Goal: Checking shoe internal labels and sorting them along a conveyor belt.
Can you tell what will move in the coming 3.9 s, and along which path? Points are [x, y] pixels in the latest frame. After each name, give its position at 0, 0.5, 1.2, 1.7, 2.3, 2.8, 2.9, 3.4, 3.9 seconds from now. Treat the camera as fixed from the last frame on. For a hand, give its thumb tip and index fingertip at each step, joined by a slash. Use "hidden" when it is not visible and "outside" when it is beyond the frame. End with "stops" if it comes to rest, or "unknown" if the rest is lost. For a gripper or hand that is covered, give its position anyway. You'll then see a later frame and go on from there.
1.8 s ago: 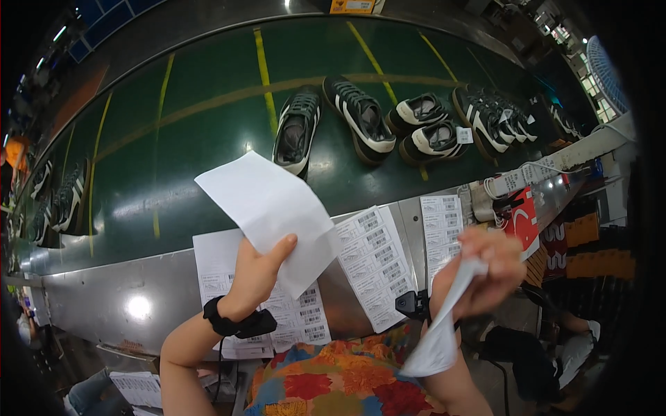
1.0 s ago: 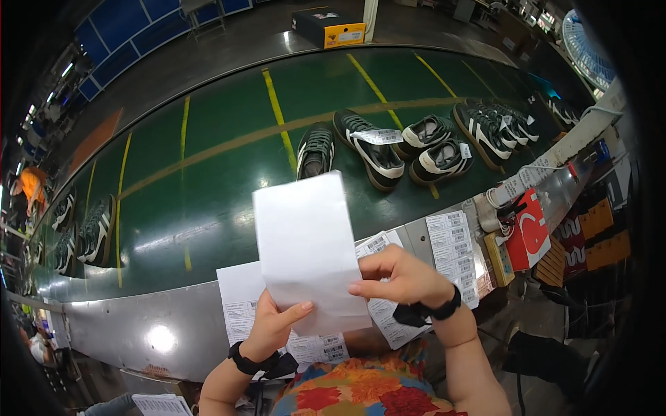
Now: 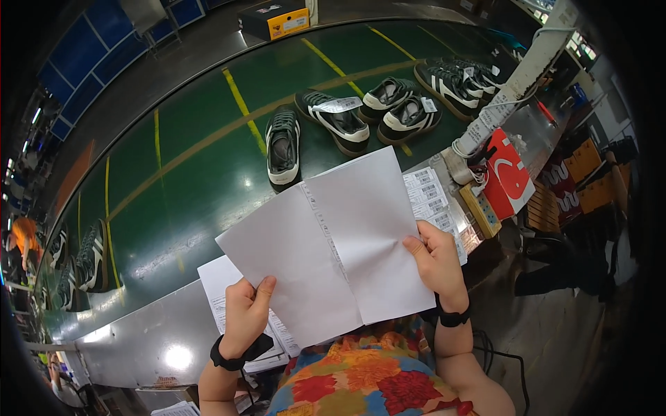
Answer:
blank white backing sheets: [359, 239] [386, 243] [478, 217] [515, 264] [459, 272] hidden hidden hidden hidden
full barcode label sheet: [276, 265] [377, 263] [330, 265] [333, 327] [290, 309] [246, 299] [237, 303] [150, 286] [213, 315]
half-used barcode label sheet: [298, 323] [298, 323] [298, 323] [298, 323] [298, 323] [298, 323] [298, 323] [281, 312] [298, 294]
left hand: [271, 279]/[271, 283] [297, 275]/[296, 271] [210, 282]/[209, 293] [245, 282]/[247, 286] [257, 294]/[225, 258] [246, 284]/[234, 268] [240, 286]/[232, 274] [149, 281]/[148, 271] [247, 291]/[254, 290]
right hand: [404, 239]/[402, 232] [409, 252]/[424, 222] [520, 262]/[516, 252] [516, 285]/[519, 293] [445, 286]/[453, 284] [465, 230]/[472, 221] [376, 239]/[378, 226] [283, 280]/[282, 258] [304, 254]/[304, 230]

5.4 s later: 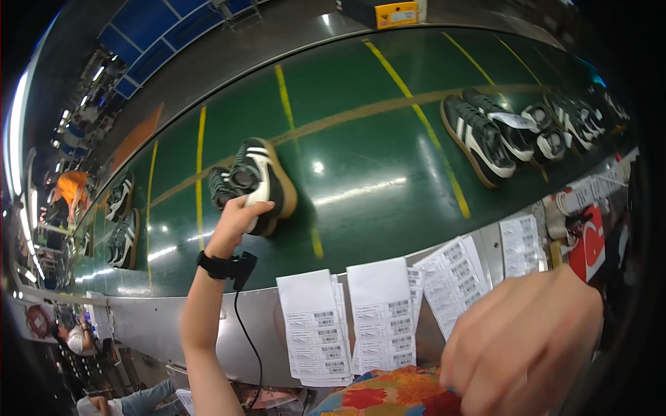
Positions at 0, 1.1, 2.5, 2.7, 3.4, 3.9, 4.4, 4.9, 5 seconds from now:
partly used barcode label sheet: [312, 327] [312, 327] [312, 327] [312, 327] [312, 327] [296, 333] [318, 329] [350, 325] [352, 324]
barcode sticker: hidden hidden hidden hidden hidden hidden [319, 343] [349, 340] [350, 332]
dark green striped sneaker: [266, 179] [384, 258] [431, 158] stops
dark green striped sneaker: [226, 190] [300, 189] [340, 255] [349, 270] [352, 183] [386, 165] stops
left hand: [272, 204]/[269, 204] [403, 351]/[385, 330] [362, 329]/[340, 309] [372, 363]/[349, 338] [327, 286]/[322, 255] [290, 345]/[267, 315] [305, 369]/[312, 346] [339, 374]/[343, 352] [344, 364]/[347, 343]
right hand: [471, 399]/[474, 376] [386, 263]/[391, 243] [342, 243]/[337, 222] [355, 243]/[354, 236] [351, 168]/[356, 164] [311, 295]/[308, 284] [365, 326]/[362, 323] [399, 318]/[407, 312] [398, 323]/[405, 320]

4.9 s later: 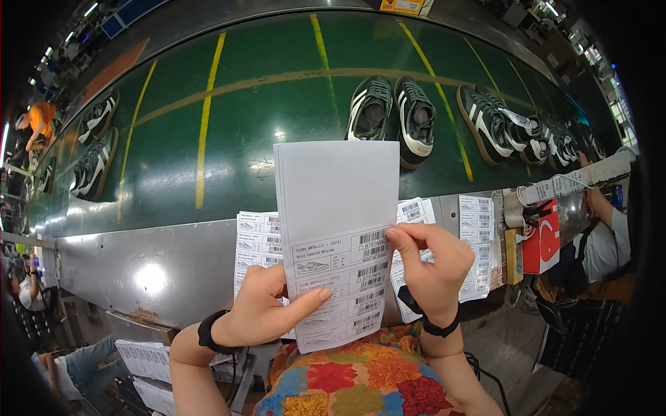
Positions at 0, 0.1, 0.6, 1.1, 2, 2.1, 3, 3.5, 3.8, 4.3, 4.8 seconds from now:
partly used barcode label sheet: [337, 241] [339, 241] [259, 265] [248, 264] stops
barcode sticker: [341, 250] [343, 241] [470, 140] [445, 114] [456, 113] stops
dark green striped sneaker: [98, 166] [98, 166] [98, 166] [98, 166] [107, 159] [107, 165] [295, 117] [308, 112] [322, 137] [318, 158] [316, 169]
dark green striped sneaker: [84, 167] [84, 167] [84, 167] [84, 167] [94, 157] [94, 164] [257, 109] [274, 117] stops
left hand: [324, 294]/[328, 271] [328, 284]/[331, 263] [249, 278]/[247, 268] [159, 201]/[143, 180] [102, 196]/[92, 192] [103, 199]/[94, 197] [276, 160]/[272, 141] [307, 168]/[302, 147] [334, 211]/[319, 194] [333, 271]/[313, 245] [324, 266]/[321, 245]
right hand: [388, 236]/[397, 230] [388, 239]/[396, 234] [466, 140]/[481, 139] [451, 117]/[476, 113] [400, 209]/[405, 198] [399, 215]/[404, 206] [380, 235]/[384, 225] [370, 195]/[372, 184] [335, 153]/[338, 133] [326, 155]/[325, 154] [318, 156]/[324, 164]

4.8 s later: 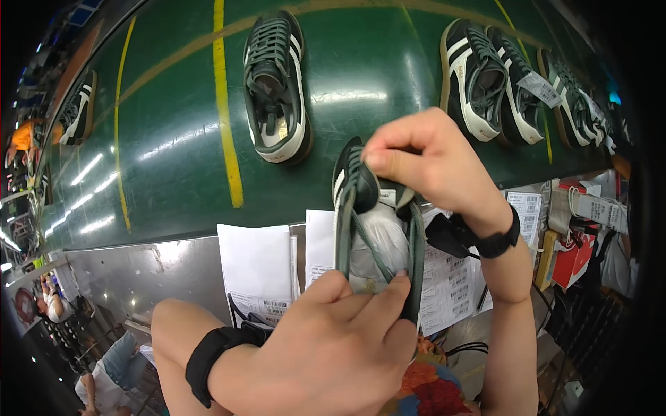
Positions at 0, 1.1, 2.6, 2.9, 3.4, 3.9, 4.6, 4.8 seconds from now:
partly used barcode label sheet: [256, 276] [256, 276] [256, 276] [250, 284] [227, 306] [305, 306] [219, 280] [233, 281]
barcode sticker: hidden hidden hidden hidden [232, 370] outside [519, 70] [465, 62]
dark green striped sneaker: [377, 229] [396, 57] [419, 71] [432, 62] stops
dark green striped sneaker: [277, 88] [294, 111] [371, 63] stops
left hand: [378, 356]/[378, 338] [325, 199]/[299, 177] [231, 284]/[206, 259] [251, 310]/[216, 295] [216, 334]/[211, 304] [314, 373]/[290, 327] [217, 316]/[204, 293] [225, 324]/[207, 303]
right hand: [366, 162]/[374, 171] [292, 107]/[289, 84] [412, 51]/[420, 31] [353, 161]/[358, 140] [274, 342]/[274, 323] [372, 329]/[377, 322] [488, 64]/[496, 71] [443, 49]/[470, 46]

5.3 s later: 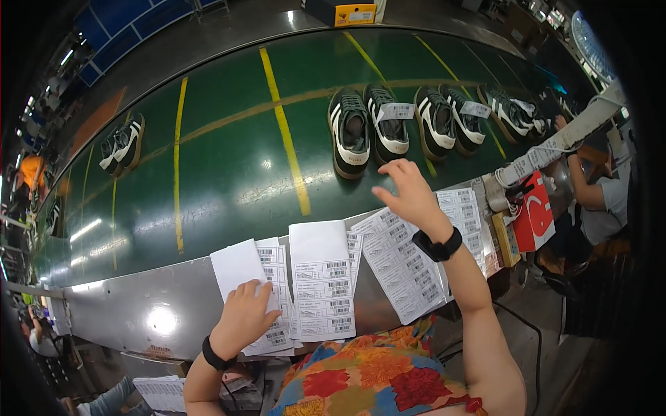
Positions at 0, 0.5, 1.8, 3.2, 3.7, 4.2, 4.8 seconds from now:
dark green striped sneaker: [130, 142] [130, 142] [130, 142] [149, 152] [276, 143] [315, 146] [324, 159]
dark green striped sneaker: [112, 148] [112, 148] [112, 148] [125, 163] [224, 157] [240, 146] [240, 146]
left hand: [275, 316]/[264, 283] [325, 336]/[319, 298] [240, 217]/[244, 197] [158, 173]/[143, 172] [274, 190]/[260, 171] [283, 209]/[287, 172] [336, 225]/[328, 208]
right hand: [378, 190]/[384, 172] [382, 295]/[407, 258] [345, 286]/[344, 259] [337, 283]/[343, 258] [340, 296]/[341, 266] [360, 296]/[359, 272] [317, 165]/[320, 146]

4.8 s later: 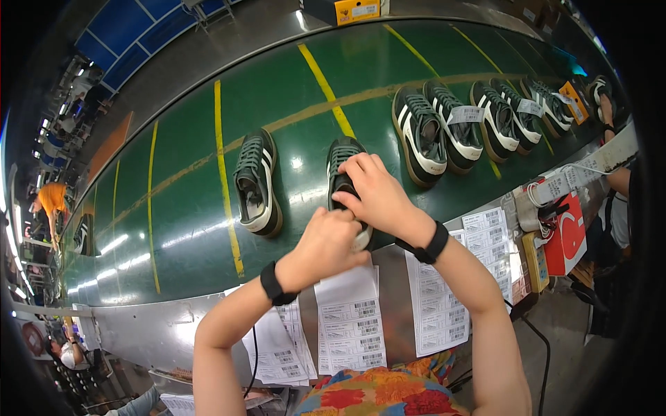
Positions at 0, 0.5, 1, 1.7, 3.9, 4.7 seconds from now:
partly used barcode label sheet: [277, 343] [277, 343] [277, 343] [277, 343] [254, 336] [237, 339]
dark green striped sneaker: [349, 187] [358, 252] [353, 186] [370, 156] stops
dark green striped sneaker: [257, 181] [257, 181] [257, 181] [306, 238] [330, 202] [330, 202]
left hand: [364, 255]/[355, 237] [381, 347]/[360, 325] [365, 299]/[368, 256] [340, 326]/[322, 304] [252, 337]/[233, 335] [224, 375]/[227, 369]
right hand: [342, 193]/[344, 172] [362, 224]/[358, 219] [371, 173]/[365, 168] [316, 233]/[320, 222] [284, 358]/[286, 346] [307, 371]/[299, 351]

